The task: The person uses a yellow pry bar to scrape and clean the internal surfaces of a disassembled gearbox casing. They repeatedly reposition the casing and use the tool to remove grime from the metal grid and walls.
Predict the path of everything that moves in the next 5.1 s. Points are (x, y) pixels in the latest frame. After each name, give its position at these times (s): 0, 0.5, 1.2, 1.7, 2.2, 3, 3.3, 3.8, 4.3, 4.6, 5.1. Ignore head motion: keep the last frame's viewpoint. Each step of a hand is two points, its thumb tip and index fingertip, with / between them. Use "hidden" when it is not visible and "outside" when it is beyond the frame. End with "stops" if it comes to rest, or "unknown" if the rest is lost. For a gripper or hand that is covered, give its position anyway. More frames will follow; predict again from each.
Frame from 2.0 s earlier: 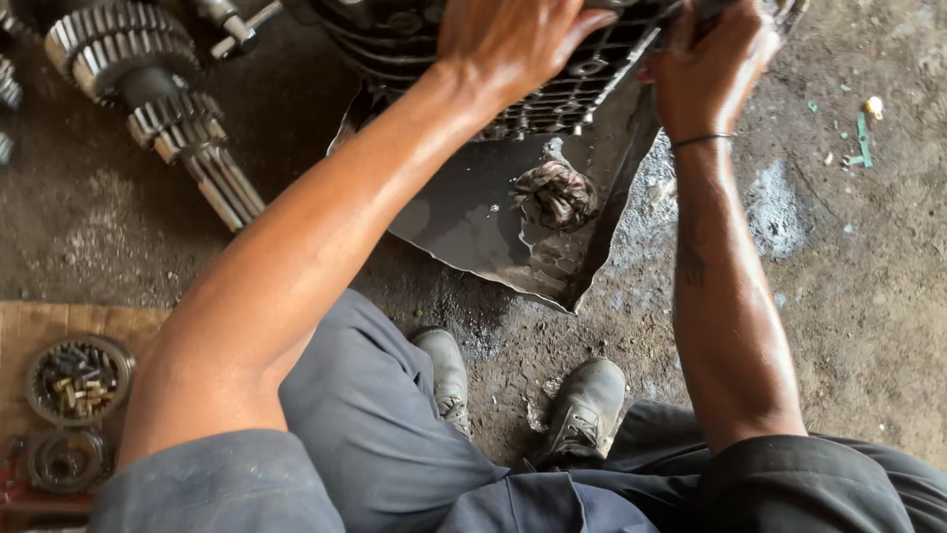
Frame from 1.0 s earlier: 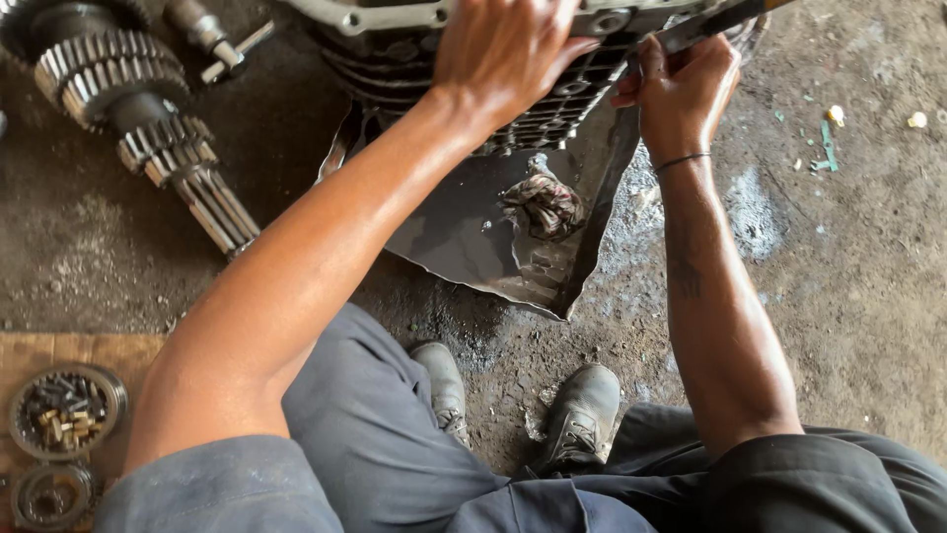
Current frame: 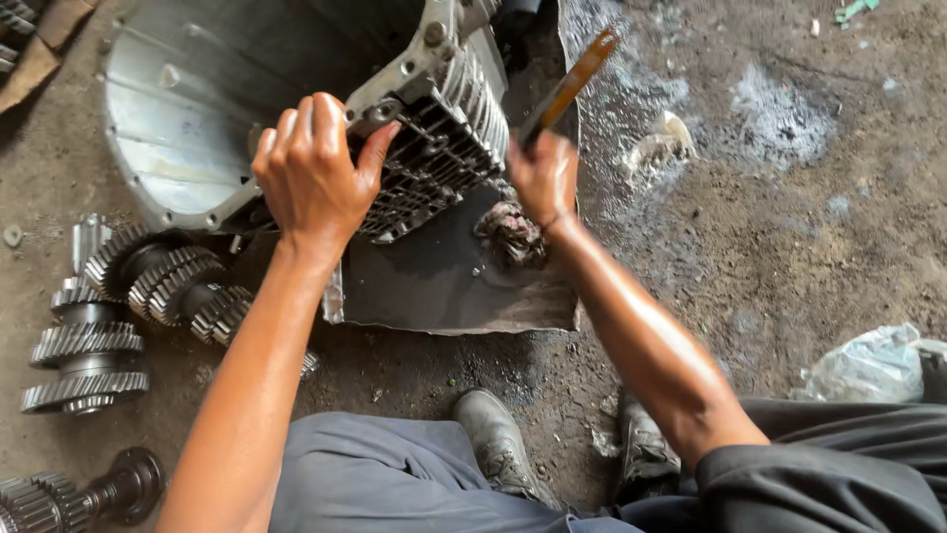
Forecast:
grey ribbed gearbox casing: (326, 96) (322, 102) (308, 116) (301, 120) (303, 114) (291, 123) (292, 129) (299, 131) (307, 107) (359, 72) (394, 71)
yellow hacksaw blade scraper: (568, 89) (531, 26) (517, 26) (507, 26) (521, 25) (517, 9) (516, 4) (525, 10) (609, 31) (611, 88) (600, 101)
left hand: (397, 121)/(339, 124) (398, 118)/(339, 118) (399, 120)/(342, 124) (397, 120)/(340, 120) (395, 118)/(337, 119) (391, 115)/(336, 115) (391, 115)/(331, 106) (394, 120)/(338, 114) (391, 120)/(334, 122) (405, 113)/(349, 110) (404, 105)/(342, 103)
right hand: (518, 141)/(521, 159) (486, 37)/(491, 45) (484, 24)/(491, 34) (484, 24)/(491, 53) (474, 35)/(483, 60) (478, 28)/(499, 55) (486, 25)/(502, 45) (472, 35)/(490, 58) (516, 73)/(515, 68) (509, 78)/(507, 63) (500, 81)/(494, 76)

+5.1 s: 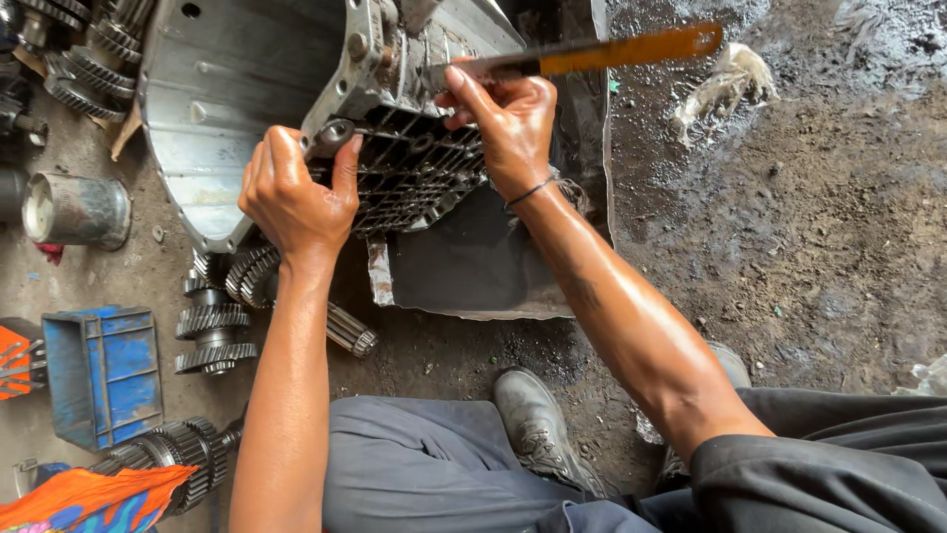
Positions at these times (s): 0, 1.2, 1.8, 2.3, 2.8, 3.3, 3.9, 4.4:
yellow hacksaw blade scraper: (580, 58) (552, 141) (553, 138) (551, 131) (556, 123) (550, 123) (543, 137) (540, 136)
left hand: (359, 133)/(302, 148) (368, 126)/(311, 139) (370, 120)/(316, 136) (368, 115)/(316, 131) (369, 113)/(314, 136) (365, 111)/(310, 126) (368, 111)/(312, 129) (365, 117)/(309, 134)
right hand: (453, 74)/(450, 66) (436, 85)/(445, 81) (434, 74)/(445, 76) (437, 68)/(446, 68) (435, 61)/(444, 61) (432, 68)/(440, 66) (430, 71)/(442, 71) (435, 65)/(442, 61)

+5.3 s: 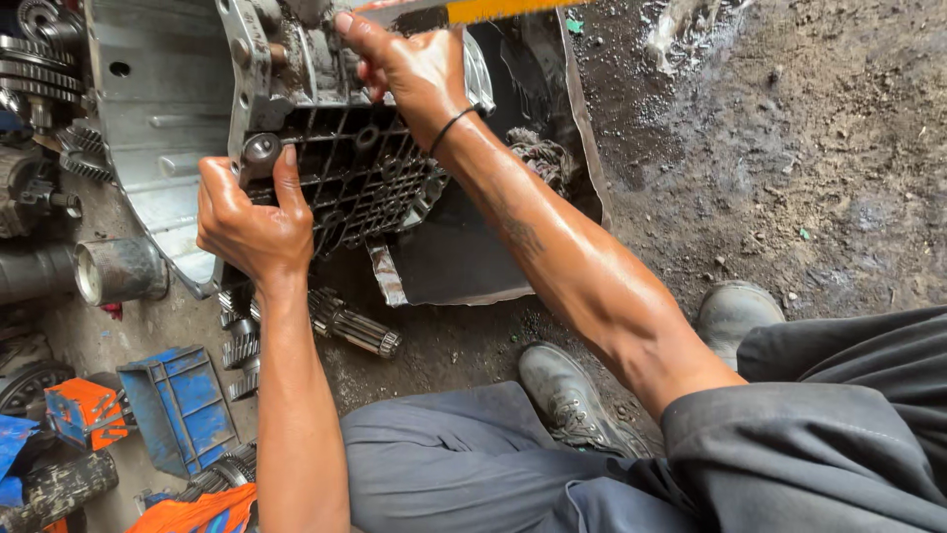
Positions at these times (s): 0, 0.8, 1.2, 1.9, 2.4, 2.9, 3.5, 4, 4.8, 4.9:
grey ribbed gearbox casing: (289, 121) (284, 117) (284, 110) (279, 116) (275, 103) (281, 109) (261, 108) (230, 174) (229, 197) (227, 198)
yellow hacksaw blade scraper: (481, 7) (477, 8) (480, 32) (475, 71) (478, 73) (489, 90) (508, 46) (515, 65) (458, 102) (453, 98)
right hand: (337, 28)/(357, 50) (340, 33)/(358, 36) (339, 31)/(353, 35) (335, 50)/(352, 51) (339, 58)/(353, 61) (335, 63)/(349, 69) (369, 48)/(388, 40) (427, 102)/(428, 92) (351, 89)/(337, 78) (349, 87)/(336, 79)

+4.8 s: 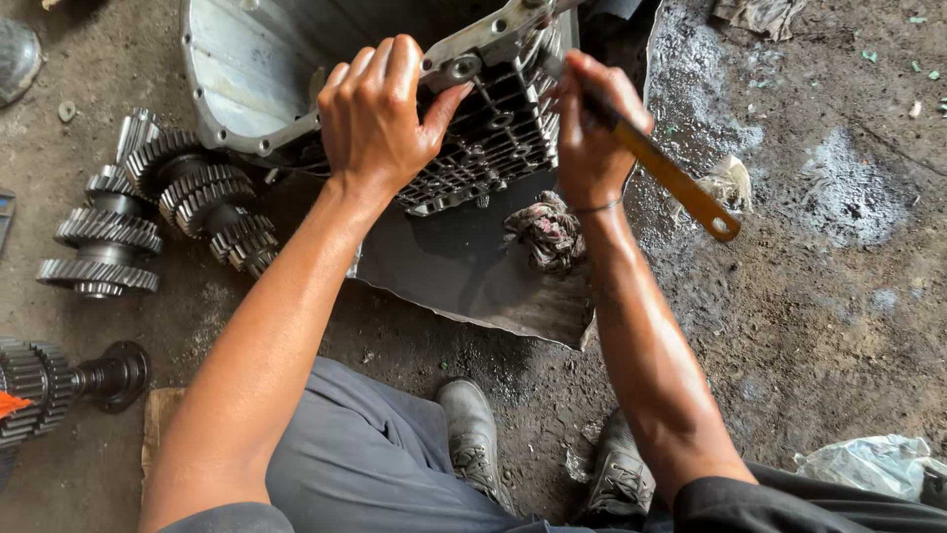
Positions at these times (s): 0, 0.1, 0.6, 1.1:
grey ribbed gearbox casing: (382, 77) (380, 77) (392, 66) (451, 32)
yellow hacksaw blade scraper: (645, 151) (646, 146) (668, 141) (696, 62)
right hand: (563, 76)/(563, 60) (564, 74)/(563, 60) (568, 88)/(567, 69) (588, 56)/(581, 56)

